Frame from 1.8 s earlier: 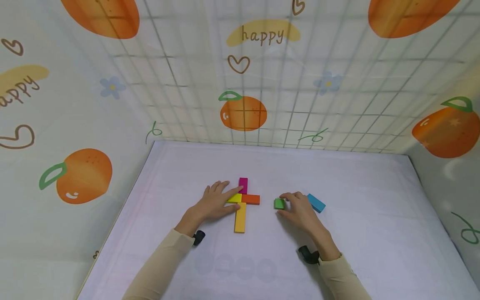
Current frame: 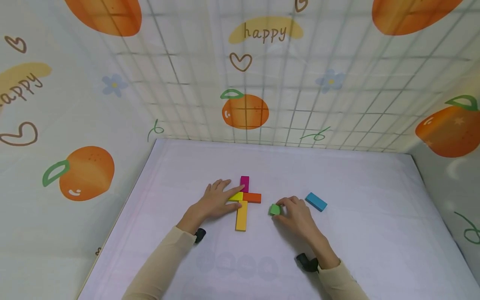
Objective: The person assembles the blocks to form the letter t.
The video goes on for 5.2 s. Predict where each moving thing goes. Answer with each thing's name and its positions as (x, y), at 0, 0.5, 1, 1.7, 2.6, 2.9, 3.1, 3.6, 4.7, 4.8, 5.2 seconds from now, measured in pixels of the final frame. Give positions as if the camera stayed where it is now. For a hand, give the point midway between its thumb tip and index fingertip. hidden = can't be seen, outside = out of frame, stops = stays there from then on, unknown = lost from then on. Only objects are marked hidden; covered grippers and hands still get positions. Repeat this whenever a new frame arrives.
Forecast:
green square block: (275, 209) (267, 216) (257, 226) (251, 233) (246, 239) stops
right hand: (275, 211) (266, 219) (257, 229) (249, 236) (244, 242) (244, 242) (245, 242) (245, 242) (257, 224) (261, 221) (278, 214)

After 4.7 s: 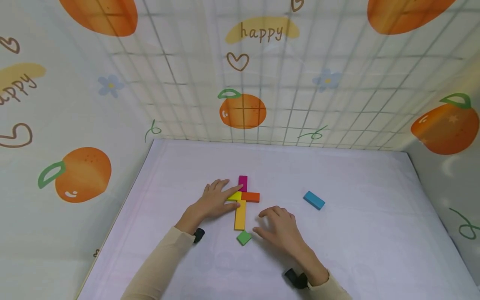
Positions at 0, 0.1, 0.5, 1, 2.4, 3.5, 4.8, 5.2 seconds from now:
blue rectangular block: (314, 200) (314, 200) (314, 200) (314, 200) (314, 200) (308, 201) (280, 218) (273, 226)
right hand: (255, 224) (259, 220) (276, 214) (297, 203) (311, 198) (305, 201) (276, 220) (269, 227)

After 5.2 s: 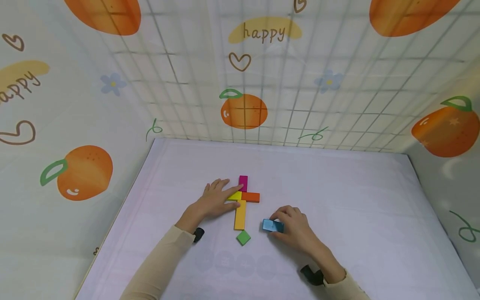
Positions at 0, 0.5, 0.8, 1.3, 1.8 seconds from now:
blue rectangular block: (273, 226) (266, 235) (264, 238) (261, 244) (261, 244)
right hand: (269, 227) (262, 237) (261, 240) (257, 245) (257, 245)

